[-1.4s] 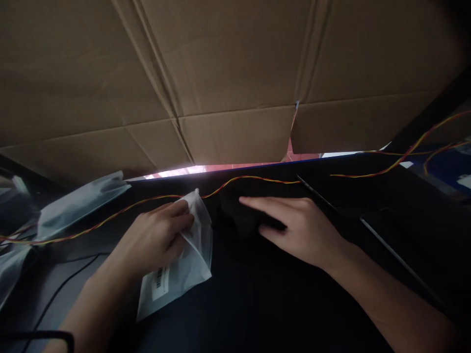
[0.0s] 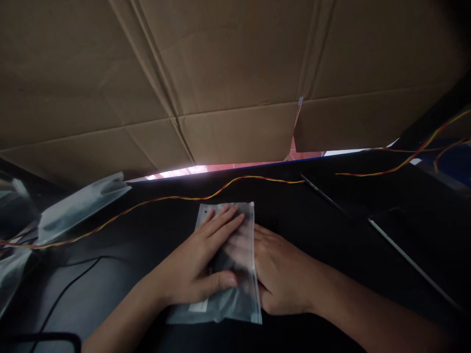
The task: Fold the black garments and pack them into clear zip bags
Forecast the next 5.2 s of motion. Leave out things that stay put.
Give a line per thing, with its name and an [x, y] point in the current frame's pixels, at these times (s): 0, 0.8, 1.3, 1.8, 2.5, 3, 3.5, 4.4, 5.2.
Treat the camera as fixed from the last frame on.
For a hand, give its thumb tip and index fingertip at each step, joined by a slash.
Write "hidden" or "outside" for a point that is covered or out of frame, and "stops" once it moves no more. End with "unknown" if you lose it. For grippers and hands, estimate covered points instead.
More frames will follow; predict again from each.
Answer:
clear zip bag with barcode label: [221, 267] [222, 267] [217, 268] [215, 260] [215, 267] [208, 307] [201, 320] [205, 297] [116, 309]
black garment: [224, 265] [225, 259] [220, 262] [216, 256] [217, 263] [210, 300] [203, 313] [207, 293] [105, 306]
left hand: [240, 291]/[245, 216] [233, 272]/[240, 212] [230, 297]/[239, 216] [232, 278]/[236, 213] [222, 240]/[236, 221] [230, 236]/[236, 224] [230, 237]/[228, 248] [222, 267]/[222, 223] unknown
right hand: [234, 285]/[210, 264] [245, 267]/[233, 261] [240, 252]/[236, 262] [237, 255]/[236, 230] [240, 264]/[232, 224] [240, 229]/[241, 234] [235, 243]/[238, 249] [245, 231]/[260, 248] [249, 239]/[267, 252]

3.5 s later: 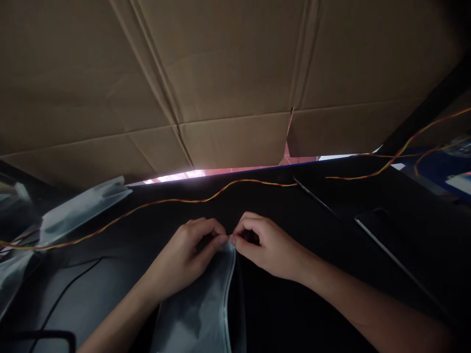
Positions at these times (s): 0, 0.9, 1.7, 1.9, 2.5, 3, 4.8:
clear zip bag with barcode label: [200, 309] [204, 288] [125, 295] [89, 298] [89, 298] [89, 298] [137, 302]
black garment: [202, 302] [205, 283] [113, 296] [80, 301] [80, 301] [80, 301] [140, 287]
left hand: [227, 234]/[225, 245] [219, 261]/[219, 222] unknown
right hand: [231, 240]/[234, 245] [240, 228]/[254, 244] [244, 237]/[261, 249] [243, 237]/[259, 247] [244, 236]/[259, 246] [247, 222]/[246, 203] [245, 237]/[244, 206]

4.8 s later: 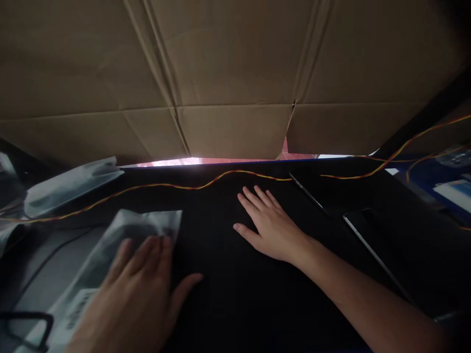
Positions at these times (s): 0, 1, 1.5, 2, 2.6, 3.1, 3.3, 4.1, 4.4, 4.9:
clear zip bag with barcode label: [118, 275] [196, 232] [211, 230] [226, 248] [219, 231] [152, 254] [89, 272] [76, 238] stops
black garment: [124, 263] [206, 235] [212, 234] [227, 246] [229, 231] [239, 215] [250, 222] [242, 205] [263, 217] [223, 222]
left hand: [203, 273]/[193, 241] [219, 269]/[205, 252] [198, 263]/[197, 285] [233, 291]/[211, 309] [239, 246]/[239, 199] [164, 265]/[167, 217] [102, 254]/[122, 224] unknown
right hand: [234, 225]/[236, 196] [229, 256]/[222, 256] [243, 224]/[234, 228] [257, 204]/[253, 202] [235, 244]/[231, 232] [264, 225]/[266, 228] [261, 218]/[280, 225] [277, 201]/[267, 194] [308, 152]/[308, 183] [272, 182]/[261, 178]

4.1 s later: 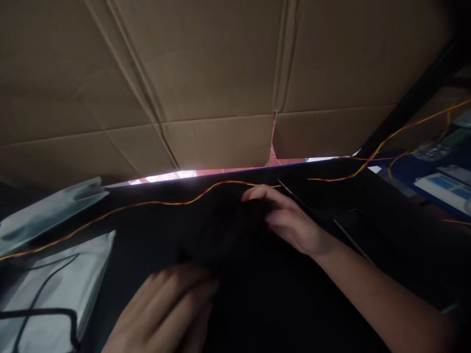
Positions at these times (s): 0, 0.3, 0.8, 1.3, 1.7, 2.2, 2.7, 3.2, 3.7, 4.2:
black garment: [221, 227] [248, 236] [213, 243] [213, 240] [220, 249] [219, 250] [219, 247] [220, 260] [221, 265] [218, 266]
right hand: [259, 217]/[250, 210] [288, 163]/[293, 193] [257, 195]/[247, 191] [256, 214]/[251, 205] [253, 273]/[261, 269] [252, 232]/[248, 228] [250, 214]/[244, 212] [240, 255]/[245, 262] [240, 241]/[240, 245] [245, 223]/[235, 212]

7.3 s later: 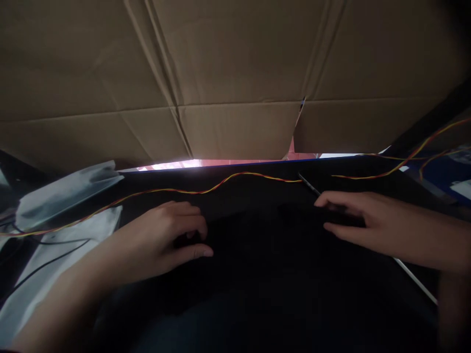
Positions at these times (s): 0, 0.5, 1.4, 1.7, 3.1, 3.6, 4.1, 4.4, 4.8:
clear zip bag with barcode label: [59, 263] [59, 263] [59, 263] [59, 263] [59, 263] [59, 263] [135, 257] [200, 270] [214, 245]
black garment: [243, 243] [233, 251] [235, 248] [238, 252] [248, 244] [254, 243] [255, 249] stops
left hand: [211, 251]/[203, 246] [213, 249]/[205, 252] [211, 247]/[204, 254] [223, 269]/[213, 275] [232, 258]/[221, 262] unknown

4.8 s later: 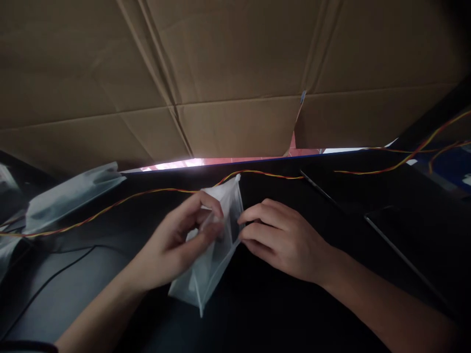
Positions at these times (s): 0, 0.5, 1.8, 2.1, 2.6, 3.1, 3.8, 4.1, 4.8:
clear zip bag with barcode label: [210, 245] [188, 237] [196, 246] [195, 274] [195, 279] [215, 277] [223, 259] [223, 273] [223, 261]
black garment: [254, 250] [256, 251] [249, 240] [239, 265] [238, 264] [229, 271] [228, 253] [227, 265] [228, 250]
left hand: [218, 226]/[217, 220] [183, 207]/[200, 207] [233, 246]/[240, 205] [233, 278]/[245, 209] [239, 280]/[249, 208] [249, 266]/[256, 207] [231, 286]/[240, 205] [234, 311]/[251, 216] [235, 284]/[240, 208]
right hand: [244, 237]/[243, 243] [247, 273]/[236, 245] [229, 258]/[217, 246] [227, 298]/[222, 290] [222, 292]/[205, 278] [208, 294]/[187, 264] [243, 262]/[222, 246] [211, 304]/[196, 275] [250, 252]/[251, 245]

